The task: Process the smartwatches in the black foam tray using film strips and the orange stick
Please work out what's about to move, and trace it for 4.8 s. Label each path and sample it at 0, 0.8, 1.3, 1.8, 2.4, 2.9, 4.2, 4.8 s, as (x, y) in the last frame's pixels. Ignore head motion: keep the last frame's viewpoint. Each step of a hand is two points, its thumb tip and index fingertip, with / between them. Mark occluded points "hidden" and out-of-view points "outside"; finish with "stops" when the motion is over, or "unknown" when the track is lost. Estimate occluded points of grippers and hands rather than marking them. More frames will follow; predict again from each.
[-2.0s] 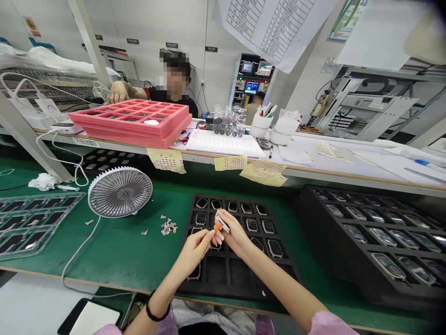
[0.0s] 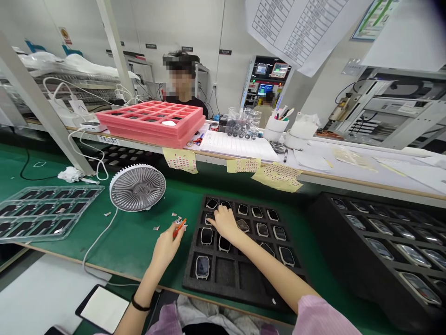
orange stick: (178, 228) (204, 223) (206, 223) (207, 224) (204, 217) (177, 226) (211, 233) (211, 233)
silver smartwatch: (206, 236) (206, 236) (206, 236) (206, 236) (206, 236) (206, 236) (217, 228) (216, 228)
left hand: (184, 227)/(184, 229) (204, 223)/(206, 234) (205, 224)/(208, 235) (206, 224)/(208, 236) (205, 221)/(203, 233) (182, 225)/(177, 236) (211, 233)/(211, 245) (210, 234)/(211, 246)
right hand: (209, 218)/(212, 218) (209, 208)/(209, 209) (209, 208)/(209, 211) (209, 207)/(209, 216) (207, 211)/(206, 217) (210, 207)/(211, 208) (213, 218)/(214, 222) (213, 217)/(214, 223)

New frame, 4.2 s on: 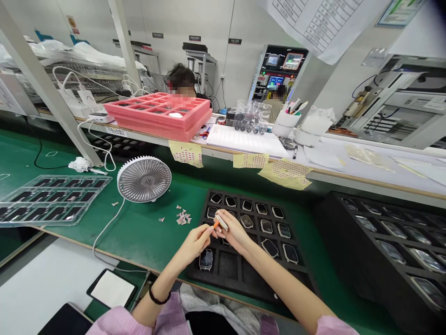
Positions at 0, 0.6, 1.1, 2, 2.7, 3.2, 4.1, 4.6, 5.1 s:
orange stick: (215, 226) (215, 226) (214, 226) (184, 222) (191, 222) (207, 228) (232, 239) (235, 238) (218, 229)
silver smartwatch: (222, 221) (221, 222) (221, 223) (212, 228) stops
silver smartwatch: (226, 241) hidden hidden hidden (226, 236) (232, 231) (240, 236) (241, 237) (239, 231)
left hand: (215, 227)/(215, 238) (215, 227)/(214, 239) (215, 227)/(215, 239) (190, 221)/(188, 231) (197, 224)/(195, 222) (210, 231)/(212, 230) (234, 239)/(230, 255) (236, 239)/(231, 254) (224, 230)/(216, 242)
right hand: (218, 212)/(218, 216) (217, 211)/(218, 217) (217, 211)/(217, 219) (208, 224)/(207, 222) (226, 236)/(225, 230) (229, 229)/(226, 223) (236, 223)/(236, 230) (236, 224)/(236, 235) (239, 223)/(234, 225)

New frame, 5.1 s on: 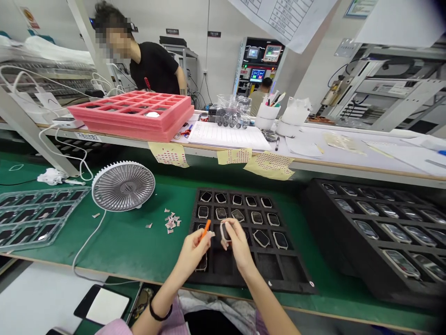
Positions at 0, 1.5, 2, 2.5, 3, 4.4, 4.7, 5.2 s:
orange stick: (205, 231) (227, 237) (228, 238) (225, 234) (189, 226) (235, 239) stops
purple smartwatch: hidden (238, 232) (235, 234) (233, 234) (248, 229) hidden hidden hidden
silver smartwatch: (261, 237) (261, 237) (261, 237) (261, 237) hidden (244, 234) stops
left hand: (211, 231)/(205, 244) (225, 237)/(227, 252) (227, 237)/(227, 255) (225, 235)/(224, 251) (197, 228)/(193, 238) (232, 242)/(234, 257) stops
right hand: (226, 222)/(222, 224) (238, 223)/(234, 223) (230, 222)/(230, 228) (230, 222)/(227, 231) (242, 225)/(240, 223) (243, 223)/(238, 226) (243, 223)/(241, 229) (240, 224)/(239, 232)

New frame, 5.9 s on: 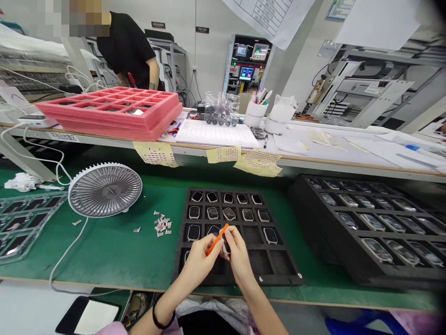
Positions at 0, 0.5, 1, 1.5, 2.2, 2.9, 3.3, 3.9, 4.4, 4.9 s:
orange stick: (217, 239) (165, 230) (161, 229) (215, 237) (220, 239) (215, 239) (167, 226) (156, 233) (157, 233) (160, 235)
silver smartwatch: (227, 239) (249, 233) stops
silver smartwatch: (270, 235) (270, 235) (270, 234) (235, 229) (228, 235) (223, 239) (270, 231) (270, 235) stops
left hand: (225, 241)/(220, 253) (167, 232)/(168, 238) (163, 231)/(162, 235) (208, 237)/(210, 249) (217, 241)/(217, 258) (223, 238)/(219, 250) (174, 229)/(169, 239) (160, 231)/(162, 235) (161, 234)/(163, 236) (165, 236)/(167, 239)
right hand: (227, 229)/(224, 236) (251, 224)/(249, 227) (265, 230)/(268, 230) (235, 219)/(233, 221) (226, 222)/(226, 226) (221, 228)/(219, 233) (270, 223)/(269, 225) (267, 227)/(265, 229) (193, 265)/(187, 256) (184, 269)/(181, 257)

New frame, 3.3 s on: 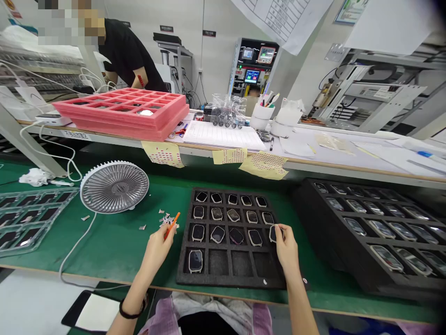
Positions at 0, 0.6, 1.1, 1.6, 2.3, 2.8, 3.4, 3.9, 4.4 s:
orange stick: (172, 224) (161, 231) (163, 231) (165, 233) (217, 244) (217, 243) (212, 236) (167, 226) (158, 230)
silver smartwatch: (195, 261) (195, 261) (194, 263) (190, 262) (224, 239) (221, 240) (221, 243) (228, 237) (191, 260)
left hand: (179, 228)/(174, 238) (166, 229)/(167, 233) (167, 232)/(168, 235) (170, 234)/(172, 237) (213, 247)/(213, 264) (214, 246)/(215, 263) (213, 238)/(211, 256) (176, 229)/(171, 241) (163, 230)/(163, 236)
right hand: (275, 226)/(273, 228) (271, 229)/(269, 232) (197, 264)/(192, 255) (188, 268)/(186, 256) (221, 227)/(220, 231) (221, 227)/(221, 237) (223, 231)/(220, 239) (228, 232)/(226, 228) (191, 272)/(190, 250)

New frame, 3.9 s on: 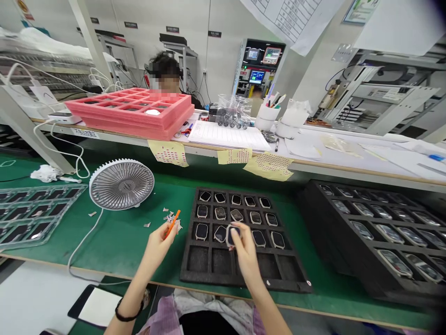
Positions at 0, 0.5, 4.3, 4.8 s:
orange stick: (172, 223) (162, 227) (176, 224) (168, 229)
silver smartwatch: (233, 235) (195, 257) hidden hidden
left hand: (180, 226)/(176, 238) (168, 228)/(167, 233) (181, 228)/(179, 230) (173, 232)/(169, 234)
right hand: (232, 231)/(230, 226) (195, 269)/(194, 248) unknown

